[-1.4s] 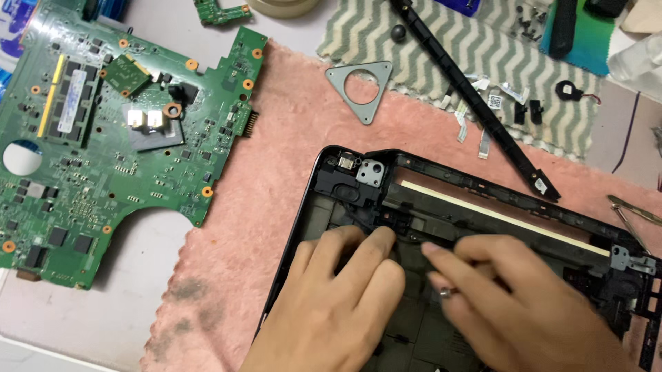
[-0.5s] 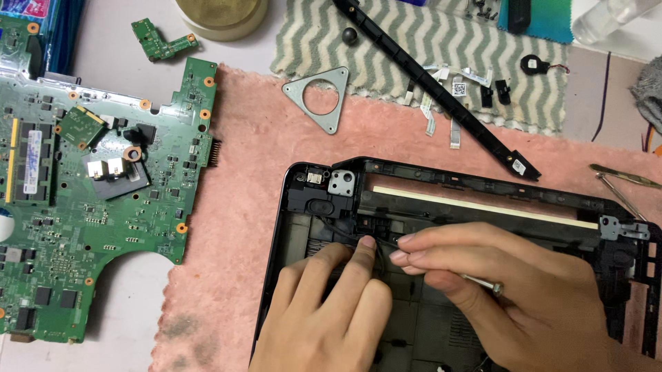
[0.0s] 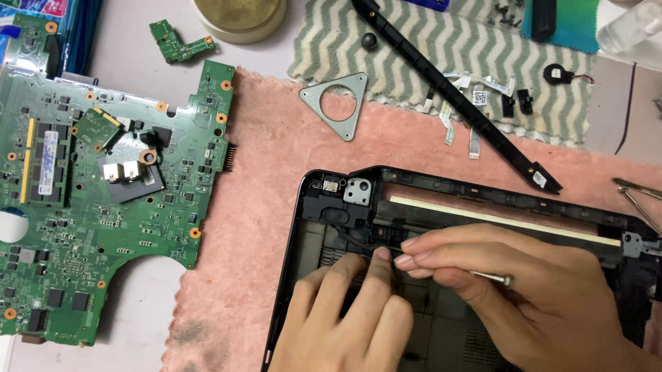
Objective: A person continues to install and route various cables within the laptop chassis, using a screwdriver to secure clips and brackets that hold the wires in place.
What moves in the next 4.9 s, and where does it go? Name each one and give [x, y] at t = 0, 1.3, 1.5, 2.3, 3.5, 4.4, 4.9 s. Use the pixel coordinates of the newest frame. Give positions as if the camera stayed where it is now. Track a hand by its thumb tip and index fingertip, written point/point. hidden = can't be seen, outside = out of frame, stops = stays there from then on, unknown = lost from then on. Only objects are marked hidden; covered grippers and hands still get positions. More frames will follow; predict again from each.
small silver precision screwdriver: [471, 273] [462, 262] [457, 265] [534, 287] [588, 317] [450, 303] [457, 297]
left hand: [396, 294]/[390, 306] [394, 295]/[391, 308] [393, 296]/[392, 307] [387, 305]/[384, 328] [408, 306]/[402, 309] [397, 310]/[411, 293] [400, 297]/[413, 259]
right hand: [444, 271]/[409, 261] [432, 258]/[404, 257] [429, 254]/[399, 263] [500, 282]/[467, 260] [542, 303]/[504, 284] [435, 272]/[435, 260] [436, 258]/[448, 284]

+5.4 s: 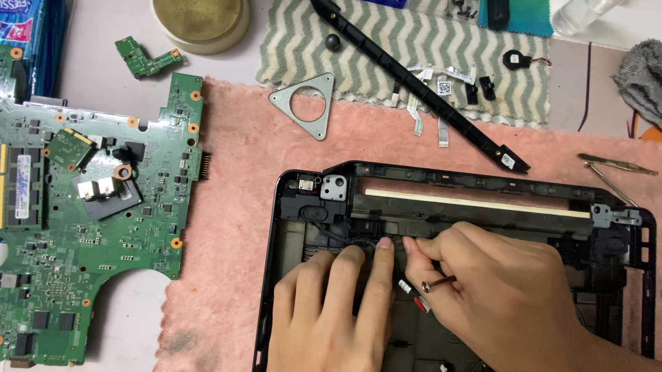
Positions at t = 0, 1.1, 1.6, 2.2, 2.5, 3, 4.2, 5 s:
small silver precision screwdriver: [439, 282] [614, 240] [612, 244] [611, 259] [602, 253] [612, 253] [607, 265] [614, 256]
thin black and white antenna cable with white tags: [488, 293] [488, 293] [488, 293] [488, 293] [488, 293] [488, 293] [494, 266] [493, 268]
left hand: [378, 284]/[388, 245] [395, 278]/[393, 231] [392, 275]/[390, 228] [395, 275]/[391, 228] [397, 273]/[394, 225] [398, 277]/[390, 226] [546, 309]/[518, 261] [549, 318]/[505, 264]
right hand: [419, 244]/[448, 280] [631, 235]/[588, 237] [619, 242]/[587, 234] [589, 254]/[567, 252] [578, 246]/[558, 255] [588, 249]/[570, 248] [600, 267]/[567, 259] [606, 250]/[573, 255]

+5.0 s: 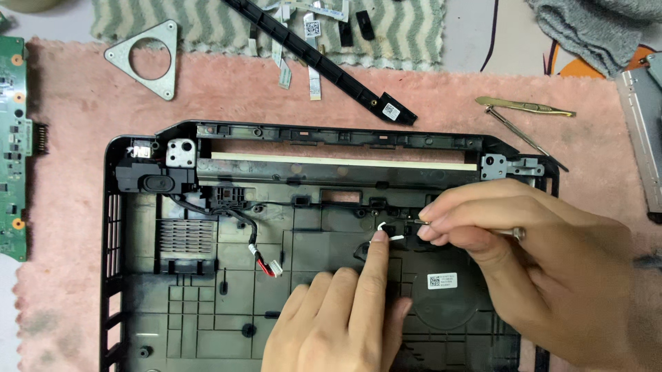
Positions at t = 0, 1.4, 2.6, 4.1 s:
small silver precision screwdriver: [465, 226] [457, 232] [439, 241] [433, 288]
thin black and white antenna cable with white tags: [379, 243] [382, 237] [394, 238] hidden
left hand: [409, 296]/[379, 238] [393, 292]/[374, 238] [387, 256]/[385, 236] [379, 276]/[379, 225]
right hand: [455, 220]/[430, 227] [458, 221]/[430, 232] [435, 248]/[405, 218] [413, 279]/[396, 263]

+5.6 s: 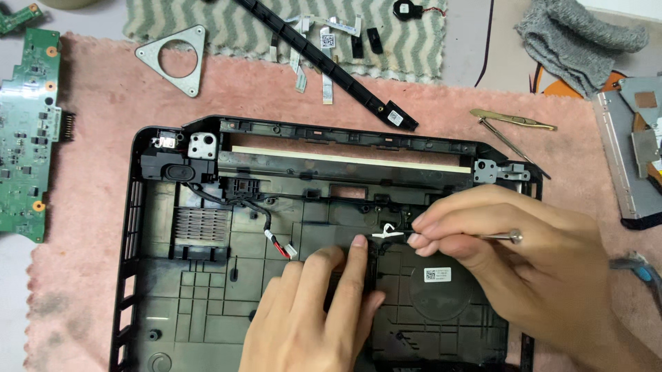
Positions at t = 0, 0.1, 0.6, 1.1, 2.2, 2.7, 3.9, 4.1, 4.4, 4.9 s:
small silver precision screwdriver: [471, 236] [460, 236] [466, 248] [440, 261] [419, 277] [411, 280] stops
thin black and white antenna cable with white tags: [379, 251] [377, 252] [374, 262] [372, 269] [374, 267] stops
left hand: [380, 293]/[360, 244] [377, 290]/[359, 242] [366, 316]/[351, 303] [361, 324]/[344, 334] [354, 319]/[344, 332] [355, 319]/[344, 336] [342, 334]/[345, 354] [343, 333]/[345, 345] [340, 335]/[342, 352] [341, 333]/[341, 349]
right hand: [442, 236]/[422, 242] [432, 238]/[414, 242] [443, 251]/[423, 241] [409, 262]/[403, 252] [415, 268]/[387, 238] [409, 271]/[377, 243] [414, 276]/[381, 246] [413, 279]/[382, 245] [407, 278]/[381, 246] [423, 272]/[383, 243]

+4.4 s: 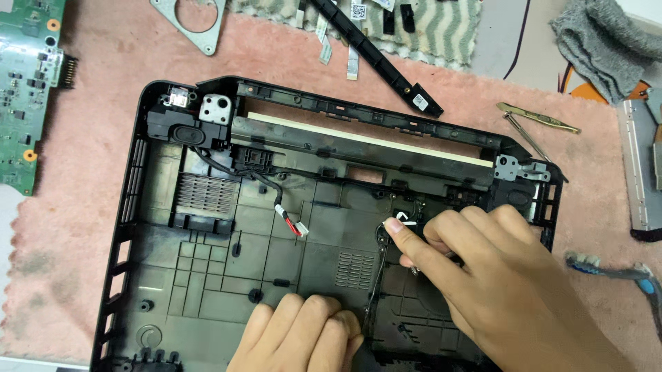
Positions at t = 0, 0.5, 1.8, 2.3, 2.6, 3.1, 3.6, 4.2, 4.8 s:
small silver precision screwdriver: [415, 270] [416, 267] [422, 260] [461, 234] [440, 249] [415, 267] [420, 263] [506, 248] [546, 245]
left hand: [341, 322]/[340, 340] [342, 320]/[341, 336] [324, 317]/[332, 344] [387, 344]/[351, 297] [400, 299]/[376, 276] [376, 288]/[373, 272] [369, 292]/[371, 283] [378, 309]/[367, 281] [338, 307]/[340, 303]
right hand: [414, 270]/[389, 235] [429, 266]/[392, 232] [430, 244]/[391, 231] [449, 236]/[439, 203] [448, 242]/[417, 226] [442, 246]/[384, 227] [446, 239]/[384, 225] [477, 220]/[463, 201] [514, 218]/[472, 207]

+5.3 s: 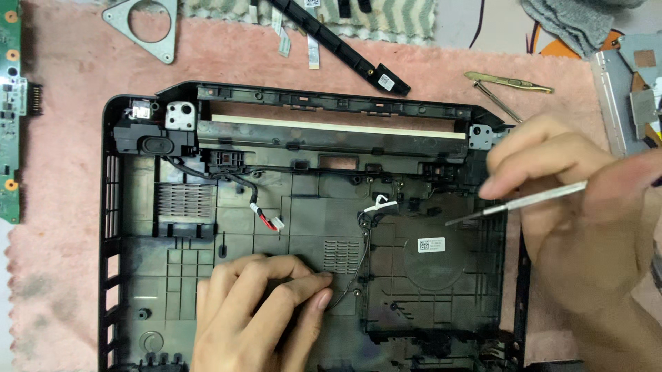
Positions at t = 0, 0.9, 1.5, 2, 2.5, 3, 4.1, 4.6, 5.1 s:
small silver precision screwdriver: [528, 200] [485, 189] [463, 199] [461, 199] [579, 156] [584, 147] [525, 163] [520, 164] [513, 167]
right hand: [644, 166]/[491, 199] [465, 175]/[444, 203] [426, 201]/[421, 202] [425, 204]/[419, 206] [608, 120]/[536, 166] [621, 97]/[548, 162] [530, 127]/[494, 178] [519, 133]/[489, 180] [509, 137]/[482, 183]

